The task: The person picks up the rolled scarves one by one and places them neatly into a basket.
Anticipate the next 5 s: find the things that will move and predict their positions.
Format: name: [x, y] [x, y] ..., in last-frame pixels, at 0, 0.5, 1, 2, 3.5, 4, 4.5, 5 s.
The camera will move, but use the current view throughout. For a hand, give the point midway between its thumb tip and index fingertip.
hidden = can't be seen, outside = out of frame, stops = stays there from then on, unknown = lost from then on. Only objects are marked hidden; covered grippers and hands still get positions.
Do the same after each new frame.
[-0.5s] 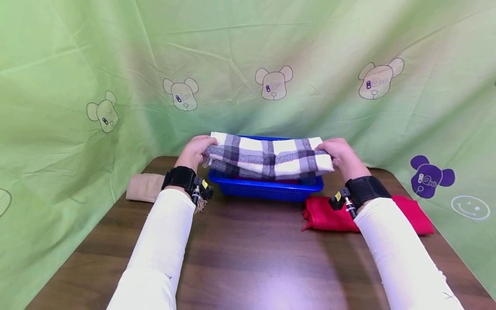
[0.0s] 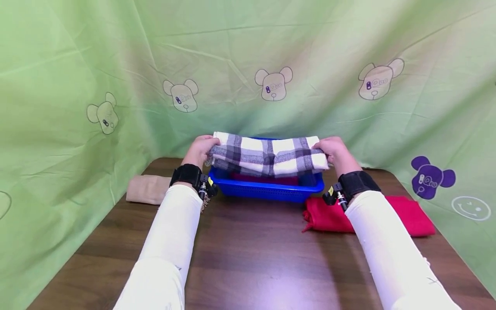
left hand: [218, 143] [221, 141] [222, 141] [211, 144] [193, 178] [189, 182] [185, 187] [172, 190]
right hand: [316, 147] [317, 145] [316, 145] [319, 149] [317, 175] [302, 184] [291, 193] [270, 208]

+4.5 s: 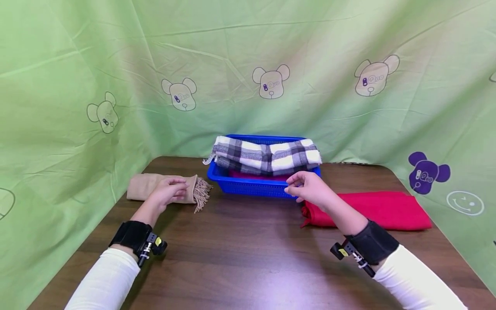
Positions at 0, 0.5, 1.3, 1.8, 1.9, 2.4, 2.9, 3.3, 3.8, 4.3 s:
beige fringed scarf: [159, 183] [159, 183] [159, 183] [159, 183] [159, 183] [159, 183] [159, 183] [167, 182] stops
left hand: [184, 185] [172, 188] [144, 192] [133, 193] [132, 193] [129, 188] [127, 188] [127, 187] [127, 195] [126, 195]
right hand: [289, 189] [268, 204] [240, 212] [223, 209] [218, 208] [210, 202] [202, 196] [199, 192] [183, 204] [185, 206]

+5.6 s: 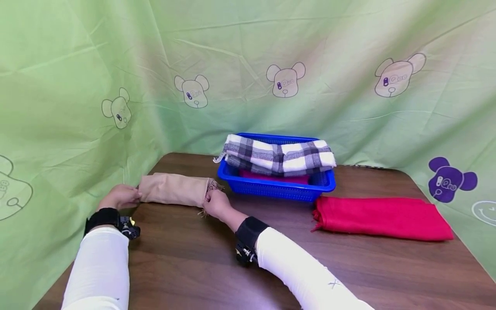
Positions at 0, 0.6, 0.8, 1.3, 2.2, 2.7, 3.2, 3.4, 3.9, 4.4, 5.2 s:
beige fringed scarf: [175, 189] [176, 199] [176, 198] [176, 198] [176, 201] [176, 205] [173, 208] [172, 208] [170, 208] [171, 201] [185, 186]
left hand: [136, 199] [132, 208] [133, 207] [139, 196] [140, 198] [141, 201] [138, 201] [136, 201] [133, 199] [135, 189] [145, 174]
right hand: [204, 208] [208, 214] [209, 212] [209, 196] [206, 197] [204, 202] [205, 204] [206, 205] [204, 204] [208, 198] [224, 181]

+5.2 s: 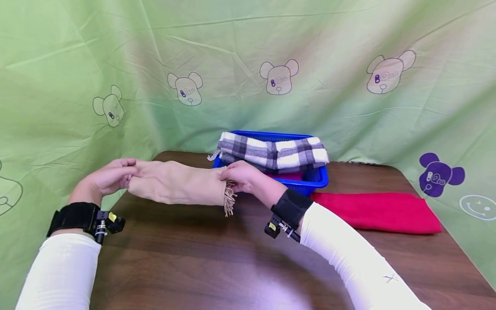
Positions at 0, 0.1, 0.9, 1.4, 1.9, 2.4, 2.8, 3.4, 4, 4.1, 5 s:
beige fringed scarf: [179, 184] [181, 183] [206, 178] [222, 178] [238, 172] [255, 164] [263, 163] [268, 160] [269, 159] [269, 160] [266, 173]
left hand: [139, 173] [141, 172] [162, 170] [177, 171] [194, 163] [211, 153] [222, 153] [229, 150] [232, 150] [232, 152] [226, 160]
right hand: [218, 179] [221, 177] [242, 170] [258, 169] [274, 164] [291, 155] [298, 152] [304, 151] [306, 152] [305, 155] [305, 166]

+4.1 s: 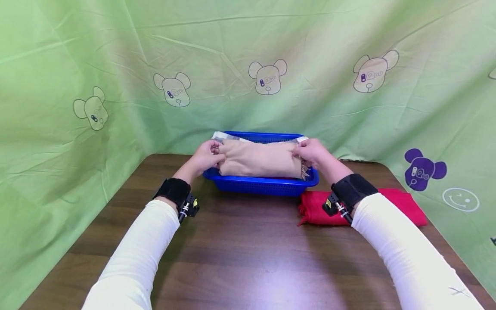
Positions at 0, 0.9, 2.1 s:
beige fringed scarf: [260, 160] [257, 174] [257, 174]
left hand: [223, 153] [217, 161] [234, 167]
right hand: [296, 154] [296, 165] [320, 167]

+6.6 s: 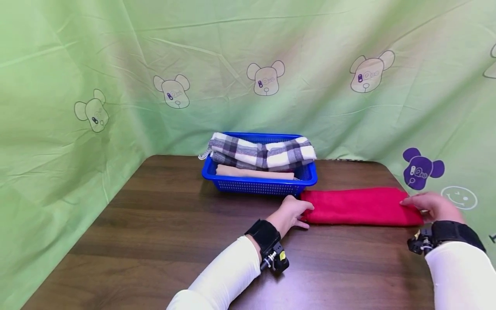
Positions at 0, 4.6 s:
red scarf: [360, 207] [346, 220]
left hand: [311, 209] [294, 215]
right hand: [410, 209] [394, 216]

